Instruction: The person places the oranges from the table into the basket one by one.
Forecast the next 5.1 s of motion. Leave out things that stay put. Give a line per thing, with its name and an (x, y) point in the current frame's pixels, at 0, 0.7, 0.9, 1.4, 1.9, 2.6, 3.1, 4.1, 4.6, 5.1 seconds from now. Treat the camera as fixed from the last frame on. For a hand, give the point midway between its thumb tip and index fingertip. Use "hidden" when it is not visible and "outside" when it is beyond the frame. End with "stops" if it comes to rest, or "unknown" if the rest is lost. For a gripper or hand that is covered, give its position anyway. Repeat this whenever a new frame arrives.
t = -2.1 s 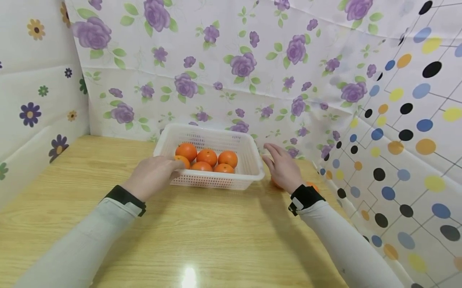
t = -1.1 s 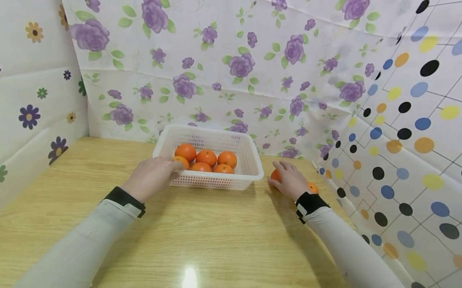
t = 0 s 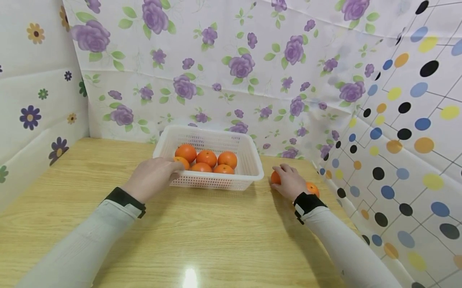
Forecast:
orange: (279, 178) (279, 177) (278, 177) (277, 176) (274, 174) (273, 168) (271, 159) (247, 163) (244, 164) (242, 168)
right hand: (269, 175) (269, 174) (268, 174) (268, 173) (266, 171) (265, 163) (263, 155) (238, 160) (235, 162) (236, 165)

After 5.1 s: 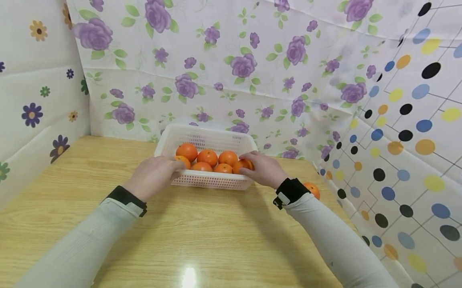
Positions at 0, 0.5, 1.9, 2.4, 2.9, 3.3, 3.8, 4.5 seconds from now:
right hand: (237, 164) (237, 162) (281, 170) (289, 179) (293, 184) stops

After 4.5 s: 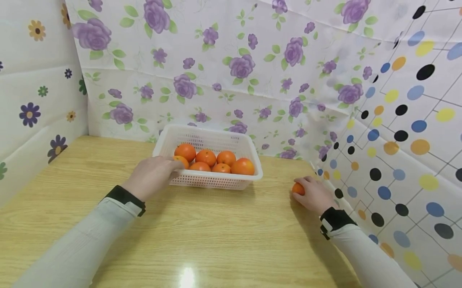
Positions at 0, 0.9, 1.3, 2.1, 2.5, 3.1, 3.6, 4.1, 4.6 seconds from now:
orange: (300, 190) (284, 168) (274, 157) (248, 148) (244, 147) (242, 147) (239, 149) (238, 152) (231, 159)
right hand: (289, 186) (274, 164) (265, 153) (241, 144) (236, 144) (234, 145) stops

